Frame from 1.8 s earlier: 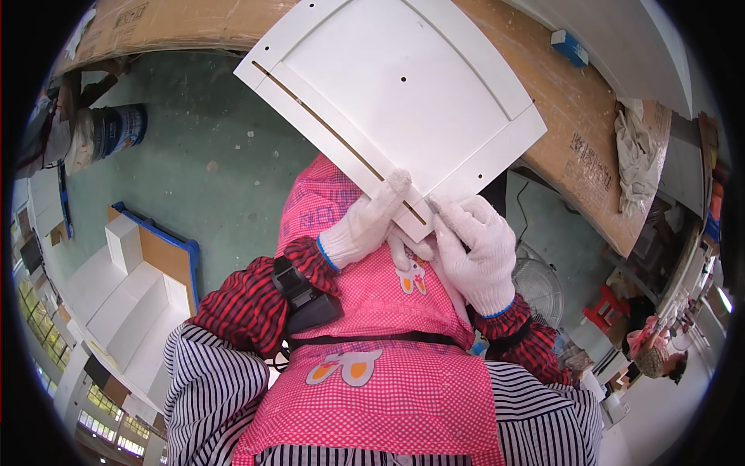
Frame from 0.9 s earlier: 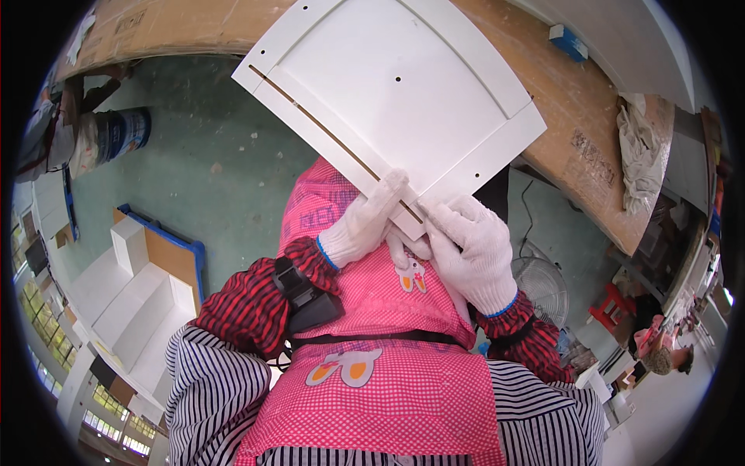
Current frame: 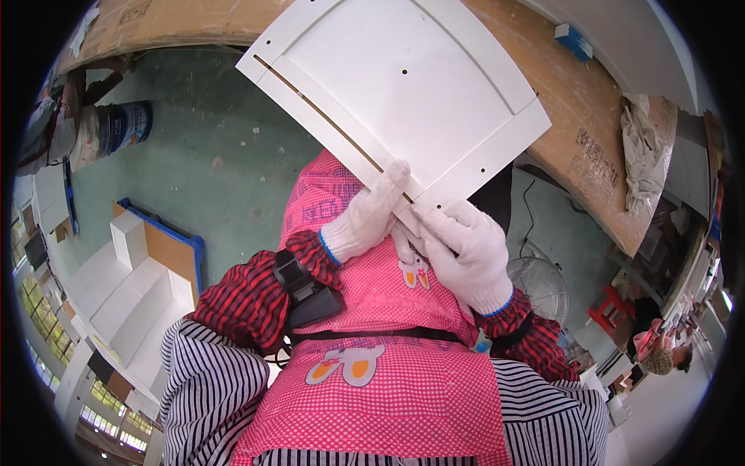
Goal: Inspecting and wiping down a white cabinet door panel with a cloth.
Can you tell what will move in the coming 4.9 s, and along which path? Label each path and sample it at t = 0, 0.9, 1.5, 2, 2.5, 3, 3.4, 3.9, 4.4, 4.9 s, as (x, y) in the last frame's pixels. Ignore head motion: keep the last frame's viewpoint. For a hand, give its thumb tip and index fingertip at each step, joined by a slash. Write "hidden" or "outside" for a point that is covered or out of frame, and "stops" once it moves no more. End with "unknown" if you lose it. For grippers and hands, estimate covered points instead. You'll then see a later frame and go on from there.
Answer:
white cabinet door panel: (399, 80) (399, 81) (428, 68) stops
small metal scraper blade: (416, 216) (451, 202) (474, 193) (473, 194) (471, 195) (470, 196) (467, 217) hidden hidden hidden
left hand: (392, 160)/(424, 195) (397, 164)/(421, 201) (443, 131)/(475, 133) (438, 135)/(459, 142) (435, 136)/(463, 152) (436, 134)/(464, 150) (436, 134)/(468, 149) (433, 137)/(464, 145) stops
right hand: (426, 229)/(415, 210) (421, 237)/(403, 214) (488, 215)/(485, 194) (480, 224)/(469, 198) (478, 221)/(473, 192) (478, 222)/(473, 197) (481, 229)/(476, 207) (488, 211)/(479, 184) stops

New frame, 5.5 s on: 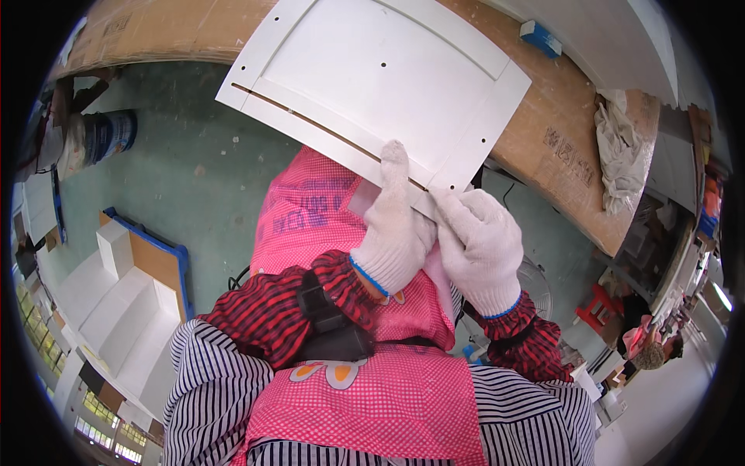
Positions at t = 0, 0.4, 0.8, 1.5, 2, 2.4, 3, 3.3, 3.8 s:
white cabinet door panel: (380, 72) (370, 74) (364, 77) (373, 91) (263, 89) (263, 96) (315, 115) stops
small metal scraper blade: (431, 196) (528, 74) hidden hidden (499, 92) (381, 32) (383, 29) stops
left hand: (387, 145)/(422, 147) (371, 144)/(411, 165) (368, 149)/(417, 157) (232, 84)/(252, 88) (312, 222)/(322, 194) (326, 187)/(353, 178) (331, 238)/(345, 219) (334, 234)/(342, 215) (328, 231)/(340, 213)
right hand: (442, 223)/(435, 191) (534, 80)/(532, 69) (441, 214)/(429, 198) (510, 140)/(506, 120) (516, 109)/(514, 90) (403, 45)/(395, 33) (411, 38)/(400, 26) (369, 131)/(368, 120) (398, 44)/(390, 35)

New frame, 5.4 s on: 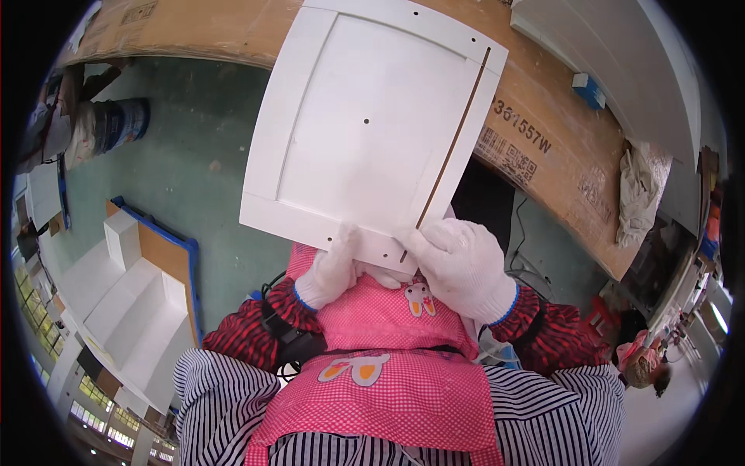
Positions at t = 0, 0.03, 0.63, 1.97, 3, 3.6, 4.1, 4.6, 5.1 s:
white cabinet door panel: (369, 123) (368, 121) (371, 118) (361, 128) (363, 132) (424, 179) stops
left hand: (350, 218)/(393, 222) (350, 215)/(393, 220) (353, 210)/(393, 211) (345, 217)/(389, 220) (222, 194)/(263, 165) (377, 171)/(380, 175) stops
right hand: (419, 265)/(405, 238) (419, 265)/(404, 236) (435, 239)/(420, 213) (448, 158)/(439, 148) (465, 56)/(462, 48) (431, 52)/(428, 45) (474, 48)/(469, 44) (502, 48)/(495, 44) (504, 44)/(498, 44)

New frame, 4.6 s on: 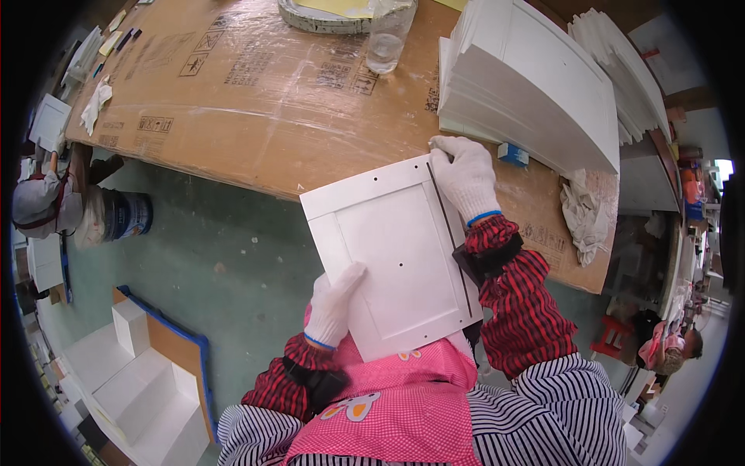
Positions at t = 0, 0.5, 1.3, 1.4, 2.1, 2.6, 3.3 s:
white cabinet door panel: (398, 262) (399, 261) (395, 259) (394, 261) (388, 250) (402, 254) (372, 216)
small metal scraper blade: hidden hidden hidden hidden (510, 312) (474, 294) (477, 262)
left hand: (360, 264)/(367, 267) (359, 264)/(366, 265) (353, 260)/(359, 262) (352, 262)/(358, 263) (348, 299)/(364, 292) (389, 323)/(395, 308) (403, 321)/(382, 301)
right hand: (435, 149)/(432, 145) (436, 145)/(434, 144) (438, 160)/(427, 153) (440, 179)/(428, 172) (509, 310)/(503, 300) (479, 305)/(477, 289) (484, 271)/(483, 262)

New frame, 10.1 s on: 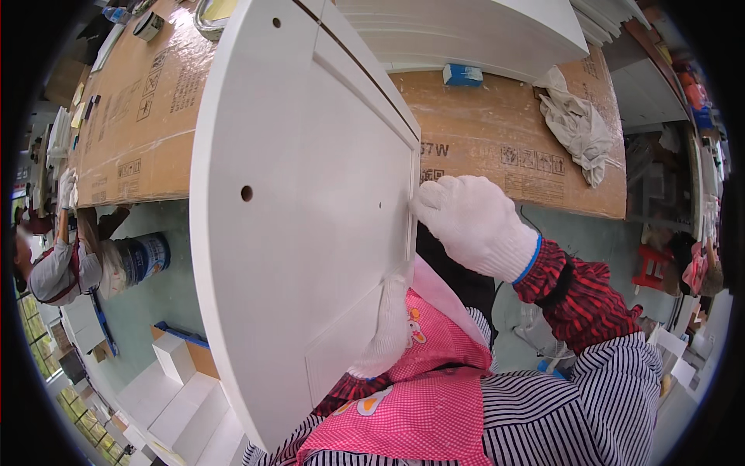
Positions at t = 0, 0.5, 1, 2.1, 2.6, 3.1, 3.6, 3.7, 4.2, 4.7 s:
white cabinet door panel: hidden hidden hidden (341, 201) (333, 202) (300, 193) (309, 192) (308, 193) (305, 190) (303, 187)
right hand: (436, 205)/(429, 192) (418, 234)/(424, 230) (442, 168)/(429, 152) (430, 167)/(426, 158) (432, 219)/(424, 211) (399, 211)/(393, 204) (400, 176)/(390, 167) (398, 188)/(387, 180) (409, 167)/(389, 152) (403, 175)/(387, 165)

